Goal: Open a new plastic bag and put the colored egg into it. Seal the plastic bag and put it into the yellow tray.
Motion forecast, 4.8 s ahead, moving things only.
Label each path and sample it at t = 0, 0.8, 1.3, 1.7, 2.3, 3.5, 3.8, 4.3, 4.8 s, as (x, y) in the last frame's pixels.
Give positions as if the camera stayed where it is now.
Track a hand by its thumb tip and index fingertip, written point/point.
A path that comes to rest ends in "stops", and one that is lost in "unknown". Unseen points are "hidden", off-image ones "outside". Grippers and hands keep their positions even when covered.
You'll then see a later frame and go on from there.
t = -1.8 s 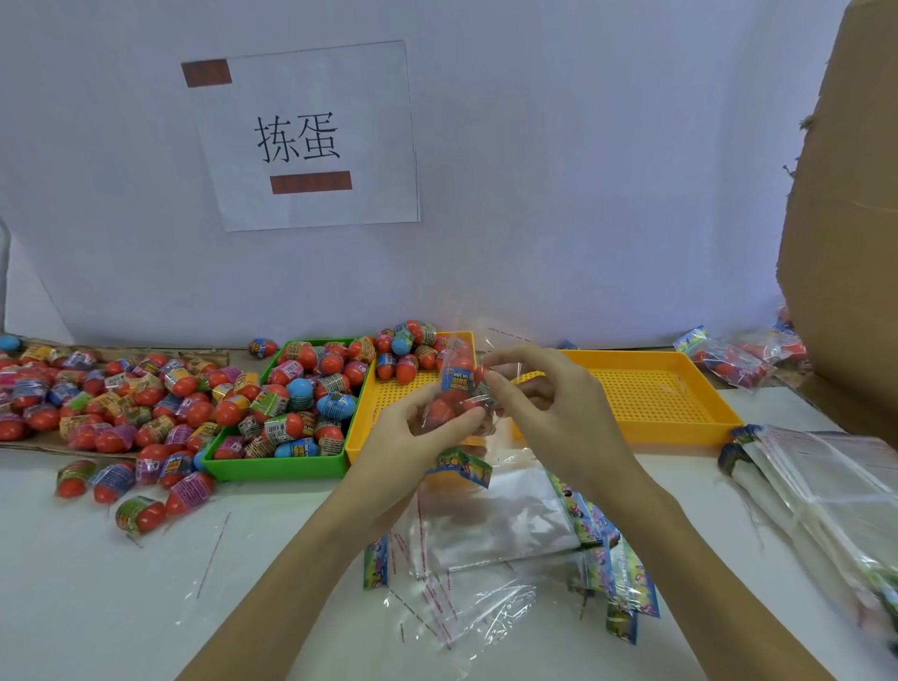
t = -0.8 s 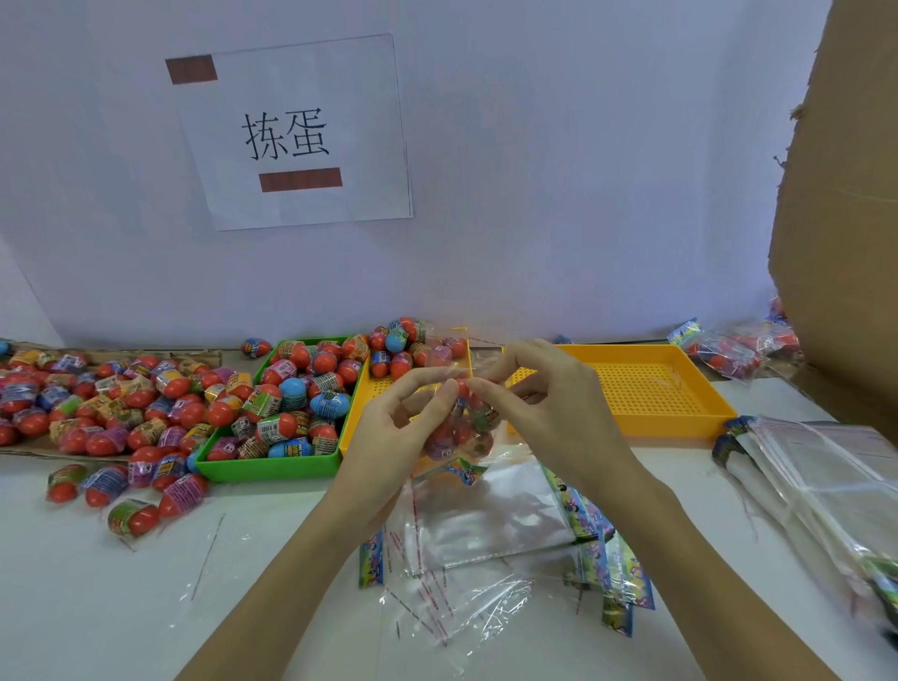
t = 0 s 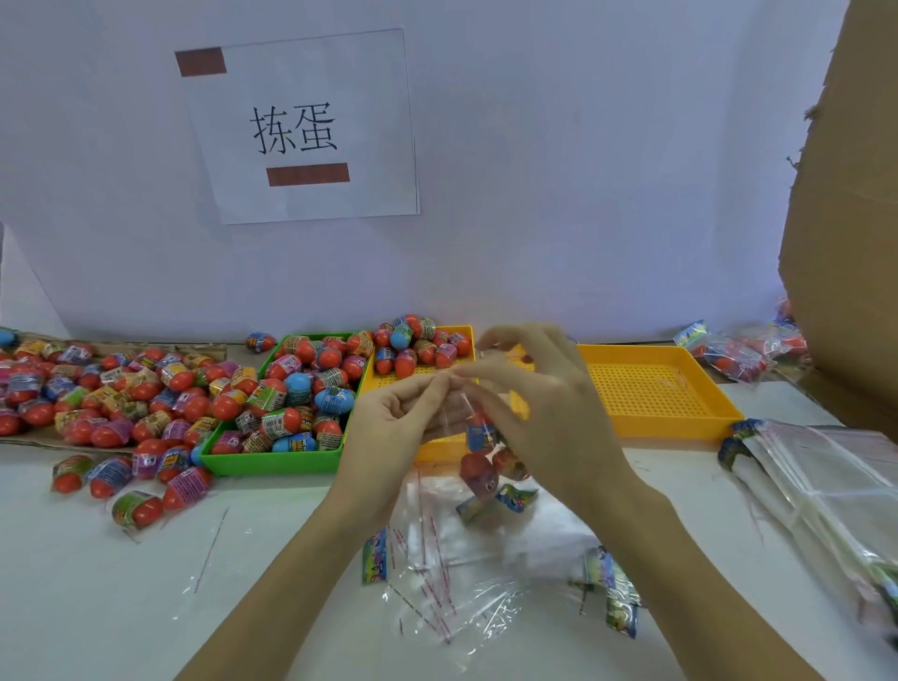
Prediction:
clear plastic bag of red eggs: (487, 452) (493, 468) (468, 442) (447, 433) (453, 441) (475, 443) stops
left hand: (440, 379)/(461, 374) (459, 406)/(486, 389) (424, 385)/(451, 371) (404, 376)/(430, 364) (416, 380)/(438, 366) (428, 393)/(432, 380) (428, 406)/(434, 386) (423, 406)/(437, 391) (431, 400)/(434, 388)
right hand: (473, 383)/(466, 368) (481, 384)/(481, 379) (607, 326)/(606, 332) (513, 406)/(505, 401) (491, 373)/(483, 387) (517, 382)/(506, 372) (519, 386)/(507, 375) (521, 390)/(508, 391) (525, 392)/(506, 392)

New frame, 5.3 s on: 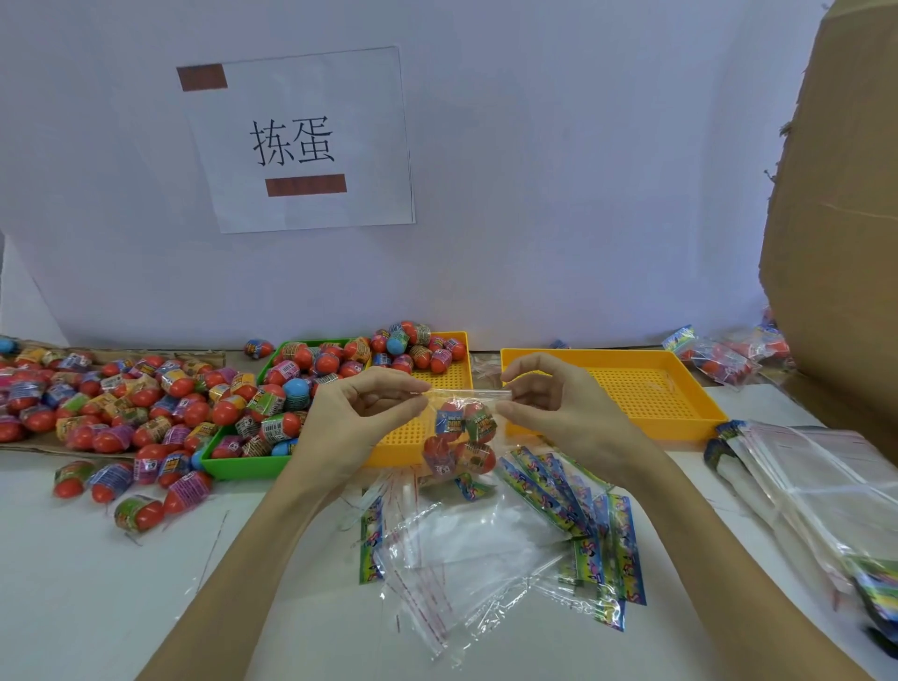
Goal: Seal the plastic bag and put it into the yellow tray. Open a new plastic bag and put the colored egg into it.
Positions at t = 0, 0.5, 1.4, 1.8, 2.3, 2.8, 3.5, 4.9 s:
clear plastic bag of red eggs: (462, 441) (466, 447) (450, 369) (501, 416) (457, 422) (436, 400) (464, 389) (760, 391)
clear plastic bag with colorful header: hidden hidden hidden hidden (468, 556) (468, 556) (468, 556) (492, 547)
left hand: (425, 400)/(427, 384) (435, 399)/(434, 370) (431, 380)/(431, 382) (464, 419)/(465, 406) (421, 377)/(425, 389) (390, 355)/(403, 360) (432, 388)/(414, 335) (527, 535)/(538, 495)
right hand: (496, 407)/(500, 382) (494, 405)/(494, 411) (522, 352)/(484, 436) (502, 402)/(484, 400) (494, 387)/(483, 434) (487, 412)/(476, 426) (523, 364)/(505, 420) (563, 362)/(538, 367)

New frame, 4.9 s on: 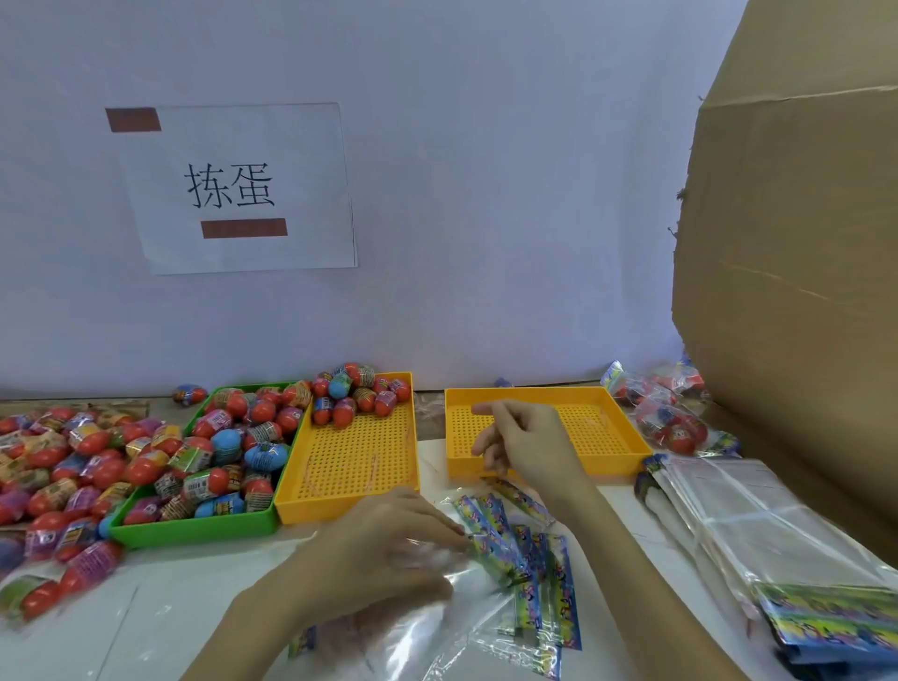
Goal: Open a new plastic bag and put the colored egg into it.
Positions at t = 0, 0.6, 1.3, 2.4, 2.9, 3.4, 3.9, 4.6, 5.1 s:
clear plastic bag with colorful header: (428, 604) (354, 497) (407, 449) (379, 459) (409, 516) (416, 530) (400, 502) (380, 506) (379, 503)
left hand: (464, 586)/(476, 542) (398, 491)/(399, 452) (370, 430)/(372, 447) (377, 429)/(373, 447) (384, 444)/(387, 440) (389, 450)/(404, 438) (399, 470)/(397, 431) (391, 460)/(394, 444) (417, 492)/(408, 432)
right hand: (500, 404)/(477, 409) (398, 449)/(422, 364) (446, 412)/(447, 404) (415, 419)/(409, 379) (422, 428)/(428, 389) (402, 440)/(406, 404) (441, 418)/(450, 409) (396, 461)/(404, 455) (407, 443)/(414, 446)

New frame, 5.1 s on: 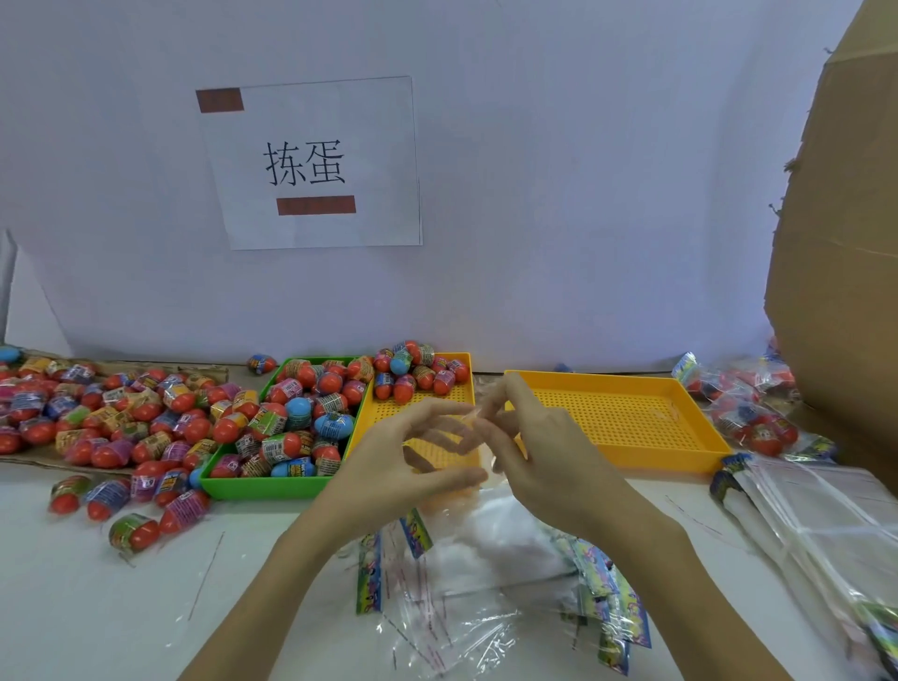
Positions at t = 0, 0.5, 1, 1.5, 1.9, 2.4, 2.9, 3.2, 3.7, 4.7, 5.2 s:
clear plastic bag with colorful header: (449, 477) (440, 460) (428, 498) (389, 443) (381, 431) (393, 436) (418, 462) (419, 457) (419, 468) (370, 435) (381, 438)
red egg with pink wrapper: (443, 382) (443, 382) (443, 382) (445, 379) (445, 376) (447, 373) (414, 387) (421, 392) (408, 421) hidden hidden
red egg with printed wrapper: (404, 389) (404, 389) (404, 389) hidden hidden hidden hidden hidden hidden hidden (421, 378)
left hand: (484, 471)/(475, 411) (471, 477)/(462, 412) (469, 488)/(473, 436) (417, 417)/(408, 404) (404, 402)/(393, 392) (415, 411)/(400, 395) (447, 425)/(428, 387) (450, 426)/(432, 394) (448, 427)/(440, 392) (378, 387)/(357, 382) (393, 393)/(372, 379)
right hand: (475, 421)/(484, 424) (480, 406)/(488, 409) (451, 443)/(453, 431) (472, 389)/(455, 380) (435, 396)/(416, 377) (457, 357)/(449, 362) (426, 378)/(420, 364) (434, 381)/(426, 368) (417, 400)/(414, 390) (418, 420)/(389, 376) (408, 378)/(416, 366)

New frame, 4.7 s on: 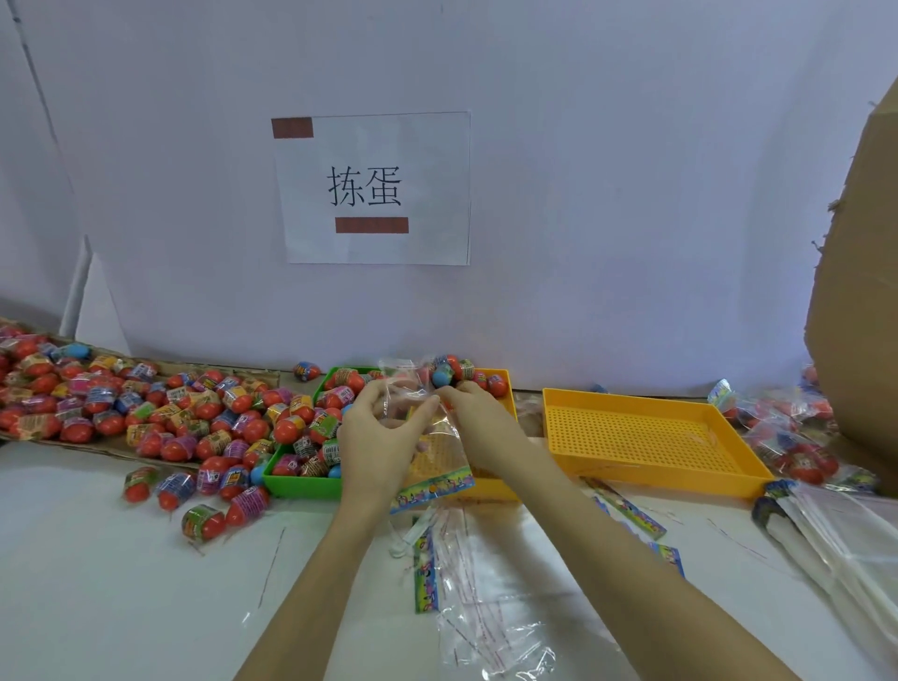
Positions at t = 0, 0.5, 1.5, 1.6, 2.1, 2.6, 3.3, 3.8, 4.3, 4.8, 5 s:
clear plastic bag with colorful header: (425, 442) (436, 446) (482, 471) (482, 469) (484, 475) (401, 411) (374, 393) (466, 441) (494, 459) (493, 467) (492, 471)
red egg with pink wrapper: hidden hidden hidden hidden (485, 478) (406, 414) (385, 402) (470, 451) (501, 477) (500, 480) (503, 488)
red egg with printed wrapper: hidden (470, 390) (493, 421) (490, 432) hidden hidden hidden hidden hidden hidden (481, 501)
blue egg with blue wrapper: (388, 433) (388, 433) (388, 433) (388, 433) (388, 433) hidden hidden (526, 397) (506, 391) (475, 446) (474, 448)
left hand: (435, 397)/(413, 392) (450, 403)/(428, 390) (510, 448)/(490, 396) (508, 445)/(490, 398) (497, 447)/(492, 406) (399, 366)/(369, 358) (367, 357)/(335, 351) (482, 403)/(453, 377) (530, 442)/(497, 389) (515, 441)/(496, 395) (509, 443)/(500, 399)
right hand: (461, 431)/(435, 388) (457, 391)/(464, 379) (504, 415)/(486, 397) (493, 428)/(479, 412) (493, 436)/(487, 442) (483, 438)/(461, 427) (407, 438)/(402, 414) (514, 390)/(522, 388) (513, 388)/(513, 375) (493, 417)/(487, 416) (483, 428)/(478, 431)

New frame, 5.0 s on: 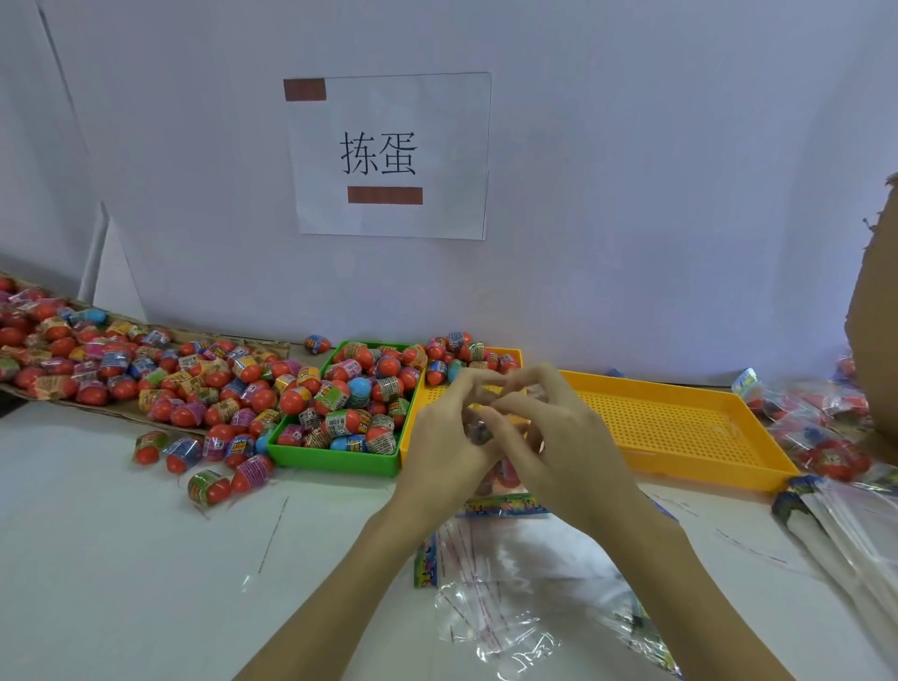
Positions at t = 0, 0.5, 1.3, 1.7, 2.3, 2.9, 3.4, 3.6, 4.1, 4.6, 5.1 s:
clear plastic bag with colorful header: (498, 452) (491, 437) (533, 425) (512, 440) (507, 444) (502, 444) (500, 440) (498, 439) (494, 435) (489, 447) (500, 462)
red egg with pink wrapper: (508, 470) (502, 441) (550, 431) (528, 441) (519, 441) (513, 459) (512, 459) (510, 460) (504, 457) (500, 469) (511, 488)
red egg with printed wrapper: (484, 482) (478, 461) (524, 446) (513, 464) (505, 469) (483, 467) (482, 458) (480, 460) (476, 457) (470, 466) (481, 479)
blue egg with blue wrapper: (478, 427) (473, 420) (526, 404) (505, 426) (494, 435) (480, 427) (489, 426) (486, 424) (480, 423) (482, 431) (492, 445)
blue egg with green wrapper: (361, 390) (361, 390) (408, 361) (438, 342) (499, 400) (511, 411) (520, 419) (517, 420) (515, 418) (515, 430) (525, 449)
left hand: (517, 425)/(509, 379) (499, 397)/(475, 361) (364, 413)/(354, 376) (447, 348)/(436, 325) (498, 374)/(495, 387) (510, 409)/(517, 394) (500, 395)/(497, 396) (495, 395)/(494, 400) (486, 386)/(486, 396) (480, 391)/(482, 395) (493, 402)/(493, 411)
right hand: (489, 408)/(485, 410) (505, 400)/(502, 387) (573, 382)/(557, 388) (540, 392)/(532, 402) (526, 396)/(518, 401) (515, 386)/(506, 380) (525, 388)/(520, 393) (523, 390)/(517, 401) (537, 384)/(523, 390) (530, 400)/(519, 398) (551, 383)/(555, 358)

